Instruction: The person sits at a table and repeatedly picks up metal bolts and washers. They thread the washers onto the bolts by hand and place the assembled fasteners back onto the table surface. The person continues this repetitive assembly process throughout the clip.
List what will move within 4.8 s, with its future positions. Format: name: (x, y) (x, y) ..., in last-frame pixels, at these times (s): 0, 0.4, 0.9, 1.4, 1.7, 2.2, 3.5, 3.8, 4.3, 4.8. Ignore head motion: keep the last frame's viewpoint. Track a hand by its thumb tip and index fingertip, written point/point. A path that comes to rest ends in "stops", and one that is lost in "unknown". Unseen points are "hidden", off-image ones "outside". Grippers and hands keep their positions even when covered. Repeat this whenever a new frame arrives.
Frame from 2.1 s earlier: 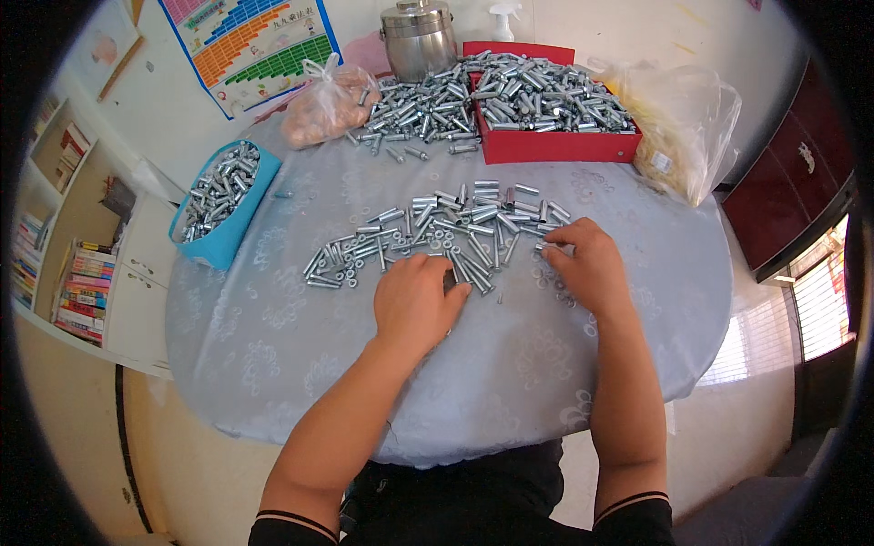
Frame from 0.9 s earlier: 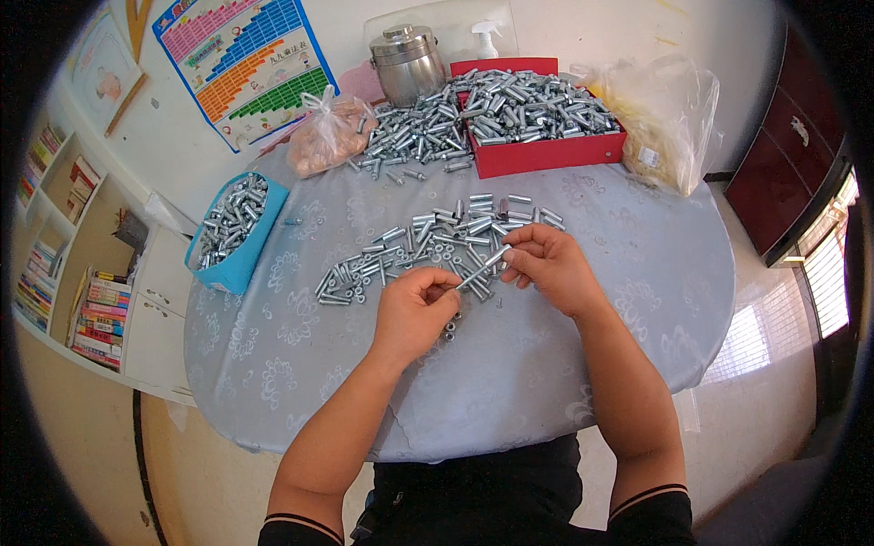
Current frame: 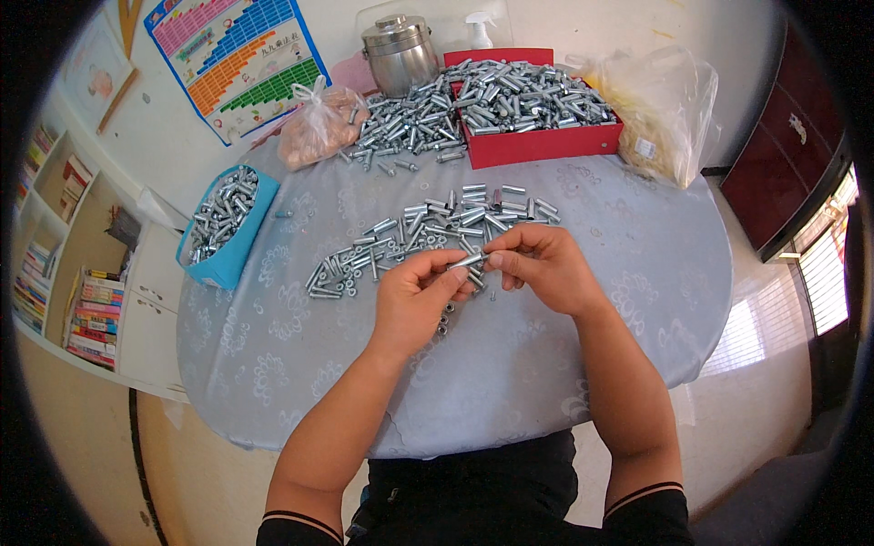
threaded steel bolt: (463, 262) (446, 277) (441, 272) (450, 279) (450, 278) (453, 280) (431, 269) (441, 272) (447, 274) (452, 278)
silver metal bolt sleeve: (467, 261) (448, 275) (443, 272) (450, 279) (450, 278) (453, 280) (431, 269) (441, 272) (447, 274) (452, 278)
small flat metal washer: hidden hidden (527, 267) (472, 271) (475, 270) (474, 272) (444, 261) (453, 267) (459, 269) (464, 272)
small spring washer: hidden hidden hidden hidden hidden hidden (544, 272) (541, 273) (474, 265) (470, 270)
left hand: (460, 272)/(463, 255) (438, 284)/(444, 271) (435, 280)/(440, 267) (440, 287)/(448, 274) (440, 287)/(447, 276) (441, 290)/(449, 278) (419, 281)/(427, 263) (430, 285)/(435, 267) (433, 287)/(441, 269) (436, 288)/(445, 273)
right hand: (497, 255)/(493, 253) (534, 270)/(538, 260) (530, 271)/(534, 263) (477, 273)/(479, 270) (480, 270)/(479, 267) (480, 270)/(476, 268) (556, 273)/(553, 265) (549, 270)/(548, 262) (482, 269)/(481, 262) (476, 276)/(475, 264)

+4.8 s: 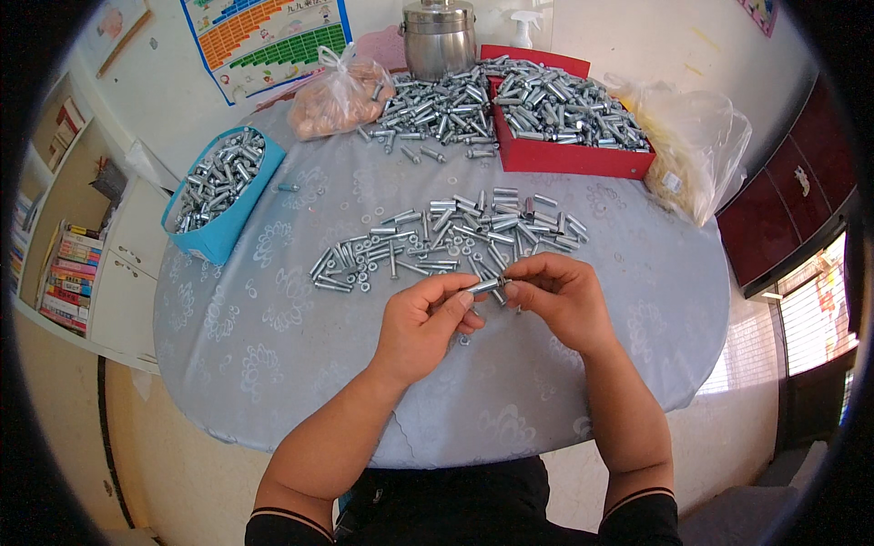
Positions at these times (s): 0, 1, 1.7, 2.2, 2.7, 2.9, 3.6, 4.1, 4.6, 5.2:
threaded steel bolt: (483, 287) (434, 253) (433, 251) (460, 270) (471, 277) (470, 274) (469, 276) (476, 283) (483, 290) (478, 282)
silver metal bolt sleeve: (483, 287) (434, 253) (433, 251) (460, 270) (471, 277) (468, 274) (467, 277) (474, 283) (482, 290) (476, 283)
small flat metal washer: (497, 283) (447, 246) (446, 244) (474, 265) (483, 273) (482, 270) (481, 272) (487, 280) stops
steel hex nut: hidden hidden (477, 252) (500, 265) (492, 271) (493, 268) (490, 270) (496, 278) (505, 286) (498, 278)
left hand: (467, 296)/(476, 280) (420, 264)/(427, 249) (420, 264)/(426, 246) (443, 281)/(451, 263) (453, 289)/(461, 273) (452, 287)/(460, 272) (451, 286)/(460, 272) (455, 291)/(466, 276) (463, 299)/(473, 283) (458, 291)/(467, 276)
right hand: (510, 288)/(510, 276) (533, 271)/(533, 259) (486, 259)/(485, 248) (512, 264)/(509, 258) (502, 271)/(493, 251) (503, 272)/(498, 253) (497, 279)/(499, 262) (498, 286)/(496, 268) (504, 272)/(507, 296) (502, 271)/(501, 278)

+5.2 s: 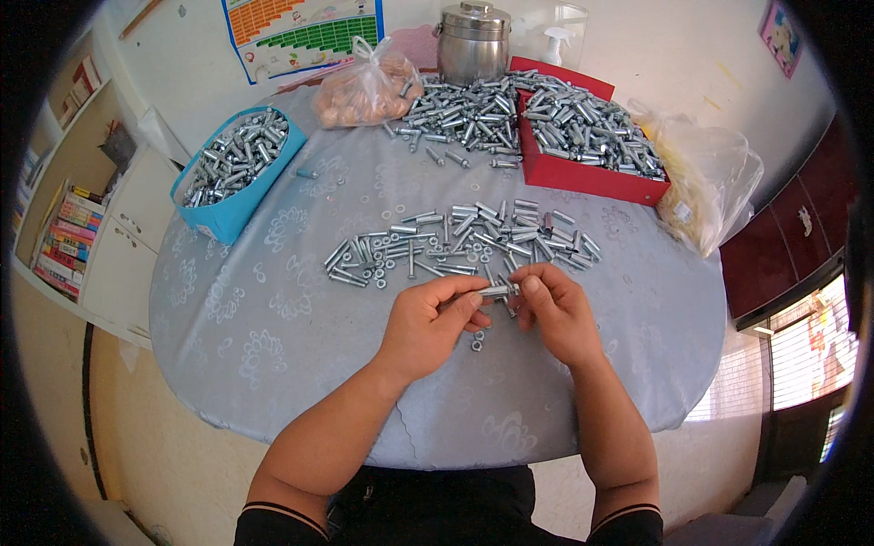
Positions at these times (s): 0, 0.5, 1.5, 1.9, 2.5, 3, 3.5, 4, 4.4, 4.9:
right hand: (520, 282)/(517, 288) (515, 293)/(515, 301) (514, 291)/(513, 297) (516, 285)/(513, 301) (511, 295)/(511, 303) (507, 300)/(511, 305) (512, 293)/(513, 302) (517, 289)/(516, 301) (516, 293)/(513, 293) (511, 302)/(511, 293)

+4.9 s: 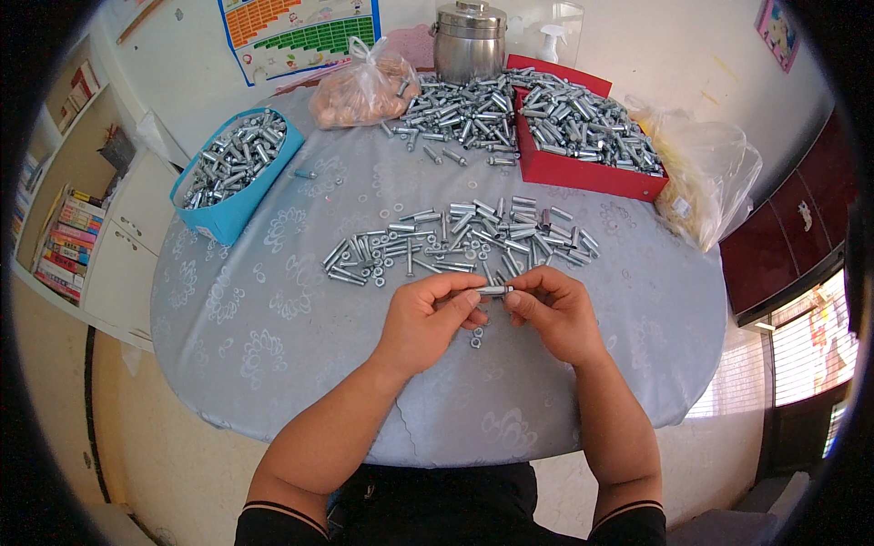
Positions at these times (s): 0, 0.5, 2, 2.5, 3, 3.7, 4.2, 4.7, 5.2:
threaded steel bolt: (492, 291) (493, 341) hidden hidden hidden hidden hidden hidden hidden
silver metal bolt sleeve: (490, 291) (493, 341) hidden hidden hidden hidden hidden hidden hidden
steel hex nut: (509, 289) (507, 330) hidden hidden hidden hidden hidden hidden hidden
threaded steel bolt: hidden (420, 362) (428, 350) (461, 269) (450, 276) (459, 276) (465, 279) (475, 288) (477, 295)
silver metal bolt sleeve: hidden hidden hidden hidden (542, 258) (510, 271) (504, 278) (490, 287) (477, 295)
left hand: (472, 294)/(482, 281) (444, 271)/(451, 257) (423, 363)/(408, 353) (455, 276)/(457, 270) (446, 284)/(452, 269) (450, 282)/(460, 269) (454, 285)/(464, 274) (463, 293)/(472, 278) (476, 305)/(480, 285)
right hand: (510, 299)/(509, 290) (511, 326)/(510, 325) (585, 249)/(584, 248) (564, 257)/(561, 247) (549, 261)/(544, 250) (516, 287)/(518, 268) (517, 294)/(508, 272) (508, 297)/(506, 281) (500, 292)/(496, 276)

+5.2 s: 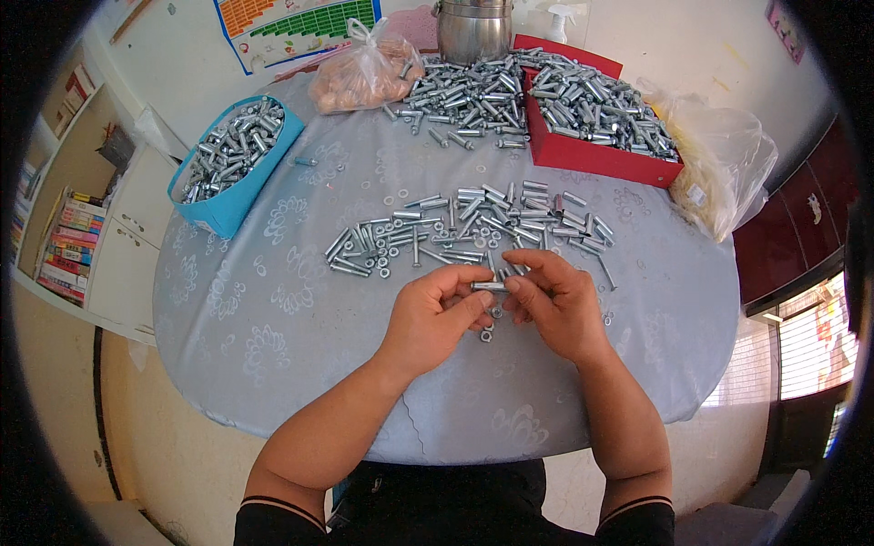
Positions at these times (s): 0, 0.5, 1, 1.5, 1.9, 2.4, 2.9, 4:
threaded steel bolt: (488, 287) (475, 273) (491, 290) (490, 288) (488, 284) (483, 280) (500, 295) (508, 306)
silver metal bolt sleeve: (488, 287) (474, 273) (491, 290) (490, 288) (488, 284) (483, 280) (499, 295) (507, 306)
small flat metal washer: hidden hidden hidden hidden hidden (570, 311) (569, 310) (528, 311)
thin bare steel bolt: (606, 273) (606, 273) (606, 273) (588, 274) (570, 264) stops
bunch of small washers: (611, 314) (611, 314) (611, 314) (577, 313) (538, 312) stops
left hand: (486, 297)/(490, 275) (465, 279)/(471, 262) (481, 294)/(488, 281) (479, 293)/(485, 278) (477, 290)/(484, 274) (471, 285)/(478, 270) (483, 298)/(494, 285) (489, 305)/(503, 294)
right hand: (511, 284)/(508, 266) (572, 259)/(571, 255) (616, 308)/(626, 284) (521, 352)/(557, 301) (559, 325)/(595, 283) (574, 316)/(579, 293) (573, 316)/(578, 308) (538, 321)/(534, 310)

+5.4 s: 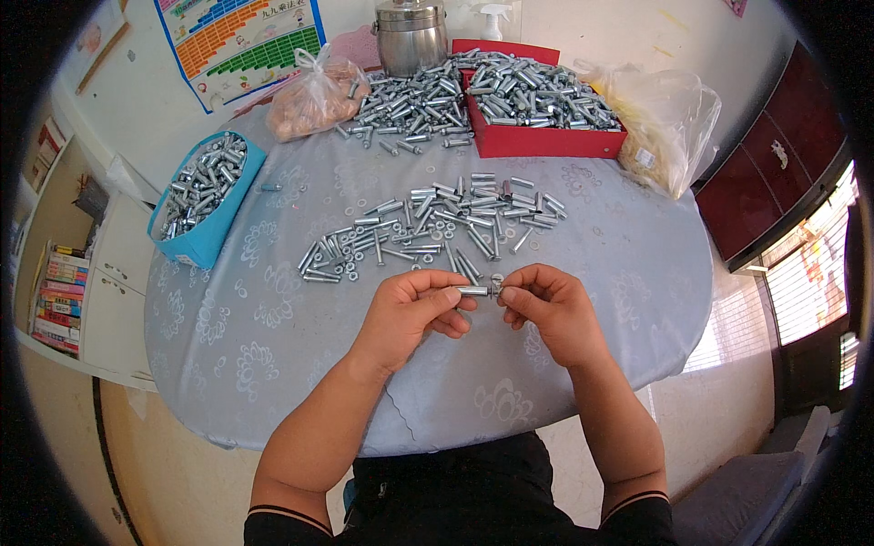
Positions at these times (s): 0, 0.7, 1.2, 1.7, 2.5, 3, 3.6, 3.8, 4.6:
threaded steel bolt: (472, 291) (469, 283) (432, 255) (392, 235) (423, 245) (432, 253) stops
silver metal bolt sleeve: (472, 291) (469, 283) (432, 255) (392, 235) (423, 245) (432, 253) stops
small flat metal washer: (490, 291) (487, 282) (446, 250) (405, 227) (436, 240) (446, 250) stops
steel hex nut: hidden hidden hidden (468, 233) (451, 238) (455, 245) stops
left hand: (454, 291)/(465, 282) (448, 286)/(460, 275) (411, 261)/(423, 248) (375, 244)/(384, 233) (403, 253)/(411, 241) (414, 259)/(421, 246) stops
right hand: (507, 293)/(503, 289) (497, 288)/(494, 280) (517, 226)/(511, 229) (480, 237)/(476, 231) (457, 247)/(453, 232) (462, 253)/(457, 241) (462, 253)/(463, 247) stops

